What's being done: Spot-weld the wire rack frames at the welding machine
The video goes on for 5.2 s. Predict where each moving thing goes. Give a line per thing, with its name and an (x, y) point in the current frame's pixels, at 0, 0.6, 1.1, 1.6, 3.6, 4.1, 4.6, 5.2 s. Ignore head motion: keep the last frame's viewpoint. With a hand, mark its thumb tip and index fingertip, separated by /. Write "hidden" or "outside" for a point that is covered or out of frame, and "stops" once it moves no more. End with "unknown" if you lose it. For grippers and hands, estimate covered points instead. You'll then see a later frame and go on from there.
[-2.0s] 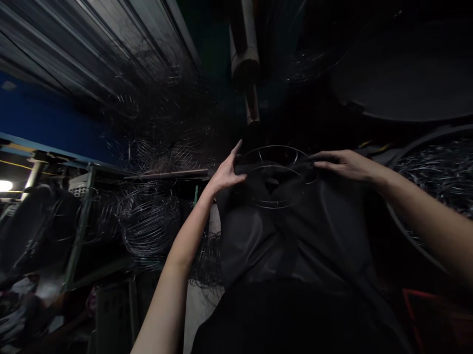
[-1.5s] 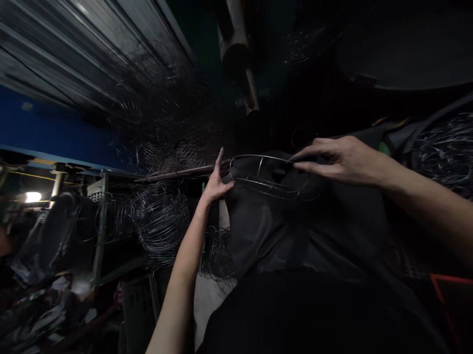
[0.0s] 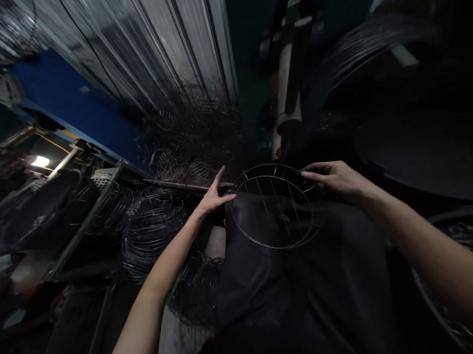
round wire rack frame: (274, 206) (272, 185) (270, 185) (271, 188) (298, 213) (295, 213) (294, 214) (297, 203)
left hand: (238, 196)/(224, 166) (236, 176)/(223, 156) (236, 173)/(223, 155) (236, 173)/(224, 156) (253, 196)/(257, 188) unknown
right hand: (300, 172)/(299, 174) (287, 153)/(293, 152) (283, 152)/(289, 151) unknown

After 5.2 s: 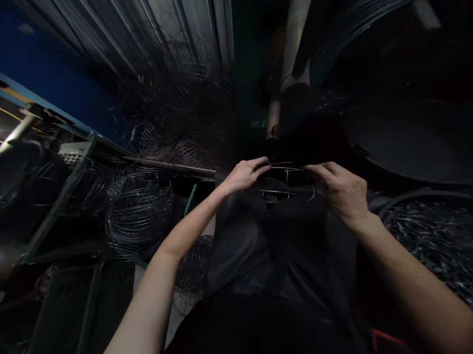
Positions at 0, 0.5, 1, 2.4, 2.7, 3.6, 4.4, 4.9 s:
round wire rack frame: (285, 184) (273, 157) (277, 157) (278, 155) (280, 160) (282, 156) (279, 155) (275, 156)
left hand: (273, 167)/(272, 169) (258, 149)/(257, 154) (267, 143)/(268, 149) (269, 139)/(268, 145) (257, 144)/(256, 151) (269, 153)/(269, 145) (270, 146)/(271, 140) (260, 146)/(260, 138)
right hand: (311, 172)/(305, 167) (302, 145)/(290, 144) (311, 140)/(298, 142) (312, 138)/(307, 139) (321, 153)/(315, 152) (298, 146)/(292, 138) (300, 141)/(293, 133) (316, 153)/(310, 155)

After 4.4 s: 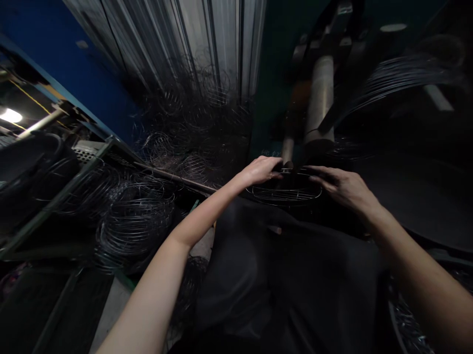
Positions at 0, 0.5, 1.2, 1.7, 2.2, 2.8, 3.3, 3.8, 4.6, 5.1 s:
left hand: (278, 176)/(280, 170) (268, 174)/(269, 166) (272, 177)/(276, 170) (274, 175)/(276, 169) (269, 175)/(269, 170) (276, 177)/(279, 172) (274, 175)/(276, 170) (267, 175)/(268, 169) (273, 174)/(274, 169) (274, 171)/(276, 167)
right hand: (309, 177)/(302, 167) (324, 191)/(317, 191) (302, 179)/(299, 172) (302, 174)/(301, 169) unknown

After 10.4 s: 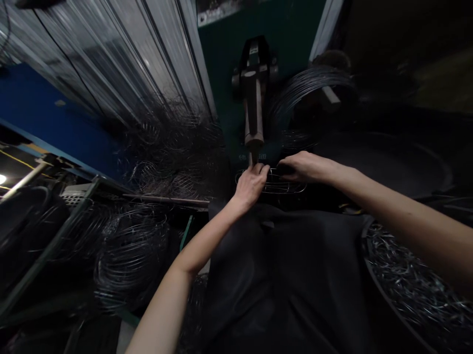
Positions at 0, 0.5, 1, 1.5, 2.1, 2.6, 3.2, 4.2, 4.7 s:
round wire rack frame: (271, 181) (269, 195) (268, 191) (268, 188) (269, 182) (265, 186) (258, 185) (269, 192) (266, 181)
left hand: (257, 176)/(266, 167) (250, 180)/(254, 176) (248, 175)/(251, 175) (247, 173)/(250, 174) (248, 169)/(252, 169) (243, 173)/(249, 165) (266, 175)/(266, 178) (250, 182)/(254, 182) (246, 172)/(252, 172)
right hand: (282, 174)/(278, 171) (279, 182)/(272, 175) (277, 177)/(273, 174) (276, 175)/(273, 174) (277, 169)/(274, 168) (298, 162)/(292, 158) (288, 175)/(281, 177) (286, 174)/(273, 177) (282, 166)/(270, 167)

